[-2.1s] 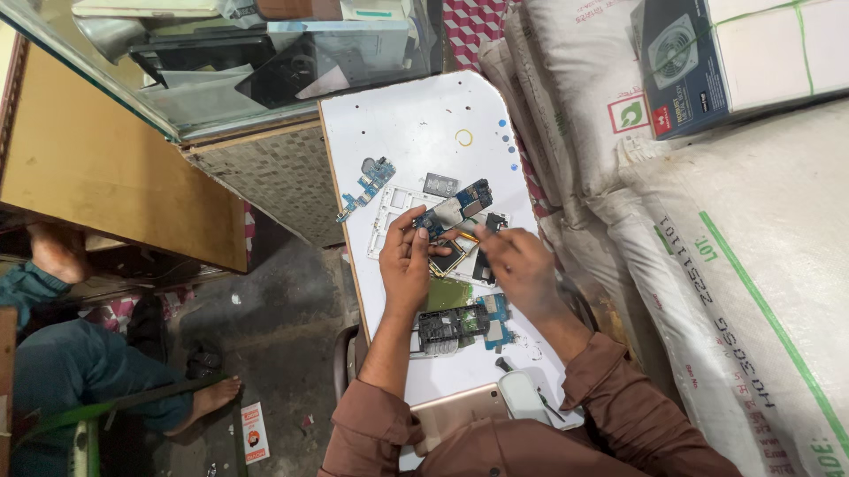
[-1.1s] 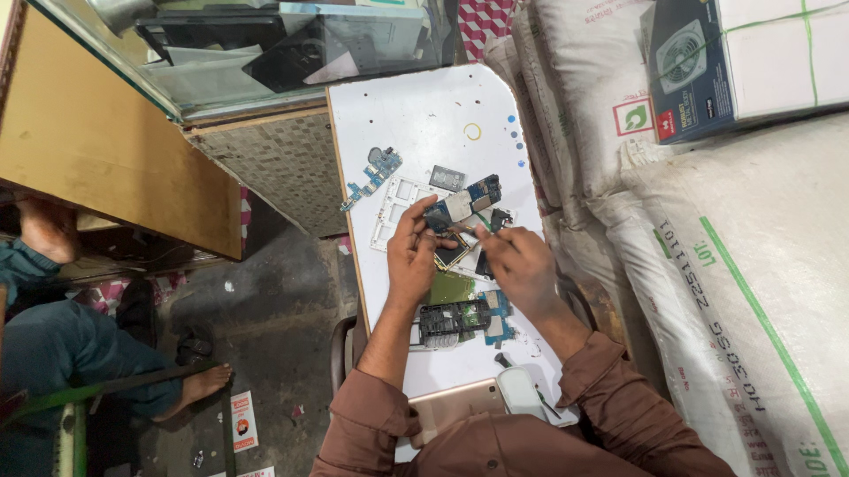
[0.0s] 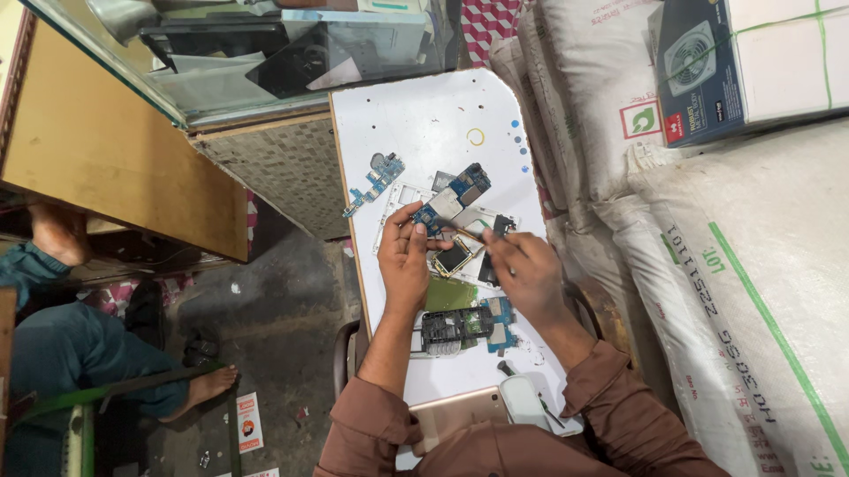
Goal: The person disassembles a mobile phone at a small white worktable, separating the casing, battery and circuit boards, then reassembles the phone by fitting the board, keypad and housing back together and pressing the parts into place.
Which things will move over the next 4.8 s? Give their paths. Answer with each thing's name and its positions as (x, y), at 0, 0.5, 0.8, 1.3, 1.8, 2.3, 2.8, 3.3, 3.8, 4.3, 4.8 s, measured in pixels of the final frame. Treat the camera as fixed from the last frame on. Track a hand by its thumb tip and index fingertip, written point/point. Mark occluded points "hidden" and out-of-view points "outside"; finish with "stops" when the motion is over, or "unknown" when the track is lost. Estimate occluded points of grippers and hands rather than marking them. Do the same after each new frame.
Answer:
grey toothbrush: (483, 241) (479, 242) (479, 241) (482, 240) (513, 220) (526, 212) (514, 215) (505, 222) (503, 224) (506, 222) (500, 225)
right hand: (491, 252)/(484, 230) (490, 257)/(481, 238) (491, 253)/(481, 236) (487, 246)/(480, 229) (508, 232)/(512, 210) (526, 230)/(530, 207) (514, 234)/(520, 211) (508, 239)/(509, 214) (504, 238)/(505, 216) (506, 237)/(508, 212) (500, 240)/(500, 216)

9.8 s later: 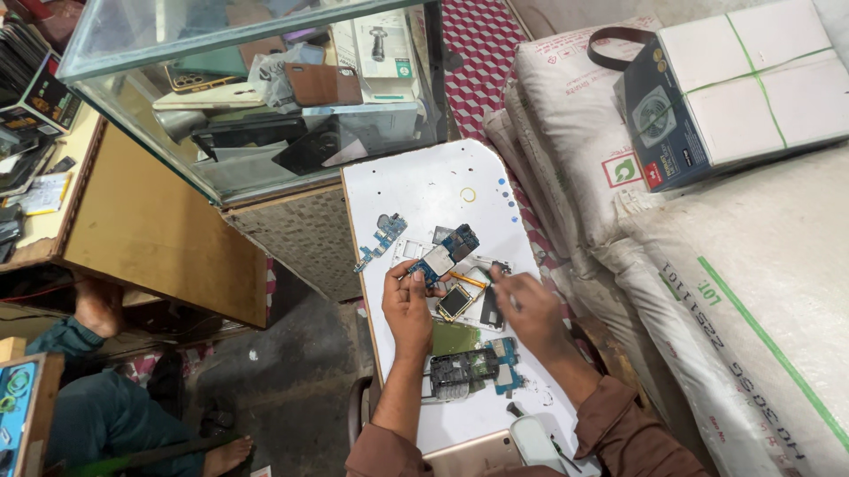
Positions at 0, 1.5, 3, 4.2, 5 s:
blue circuit board with silver shields: (443, 256) (458, 260) (465, 260) (465, 240) (463, 257)
grey toothbrush: (492, 273) (483, 295) (490, 287) (484, 280) (510, 268)
left hand: (418, 274)/(416, 264) (429, 274)/(431, 261) (434, 273)/(435, 252) (435, 261)/(434, 254) (433, 268)/(438, 258)
right hand: (495, 290)/(490, 269) (489, 302)/(478, 283) (494, 295)/(488, 270) (496, 292)/(486, 275) (512, 280)/(510, 259)

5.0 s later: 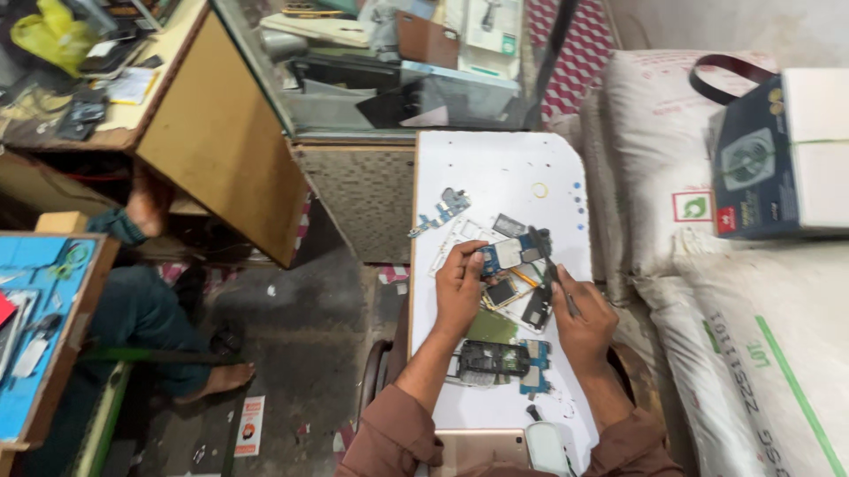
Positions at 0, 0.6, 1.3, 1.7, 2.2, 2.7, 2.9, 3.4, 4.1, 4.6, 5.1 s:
blue circuit board with silver shields: (512, 252) (502, 254) (499, 254) (499, 254) (502, 252) (505, 249) (507, 249) (506, 247) (518, 232) (507, 240) (503, 246)
grey toothbrush: (557, 276) (558, 270) (536, 291) (552, 274) (536, 287) (524, 287) (530, 285) (552, 270) (526, 265) (561, 258) (564, 274)
left hand: (479, 254)/(486, 246) (467, 257)/(472, 249) (469, 257)/(470, 239) (474, 258)/(473, 240) (480, 263)/(479, 246) (485, 262)/(484, 244) (484, 259)/(485, 243) (483, 255)/(485, 241) (490, 234)/(494, 224) (485, 236)/(488, 227) (479, 246)/(481, 239)
right hand: (555, 288)/(560, 267) (553, 291)/(561, 268) (537, 300)/(541, 278) (552, 291)/(559, 266) (534, 299)/(535, 285) (528, 301)/(527, 279) (528, 299)/(526, 283) (551, 286)/(556, 265) (537, 278)/(538, 267) (556, 273)/(560, 254) (559, 291)/(570, 268)

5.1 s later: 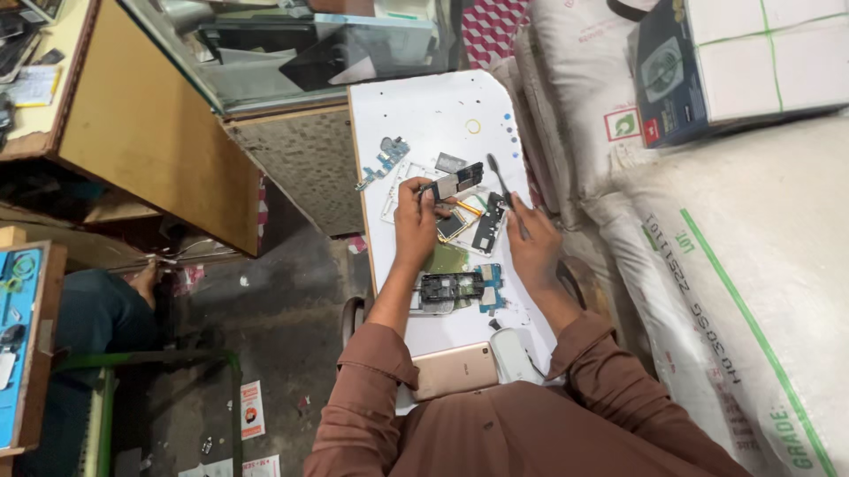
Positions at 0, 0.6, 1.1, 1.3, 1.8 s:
grey toothbrush: (509, 199) (501, 210) (499, 202) (475, 219) (501, 212)
right hand: (508, 216)/(514, 192) (498, 222)/(498, 201) (502, 220)/(506, 196) (484, 236)/(479, 215) (501, 224)/(498, 203)

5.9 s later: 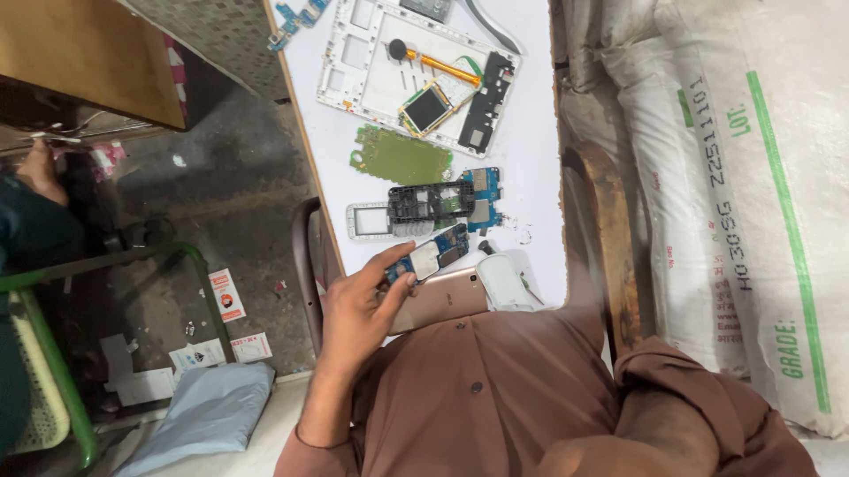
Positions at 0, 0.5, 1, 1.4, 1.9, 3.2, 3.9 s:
blue circuit board with silver shields: (428, 257) (432, 257) (424, 233) (436, 205) (477, 216) (516, 172) (517, 156)
black phone housing: (431, 203) (431, 203) (431, 203) (431, 203) (431, 203) (422, 208) (349, 190)
left hand: (413, 275)/(410, 245) (414, 269)/(409, 243) (399, 246)/(396, 223) (418, 238)/(408, 208) (473, 266)/(466, 243) (405, 223)/(375, 185) (345, 214)/(314, 187)

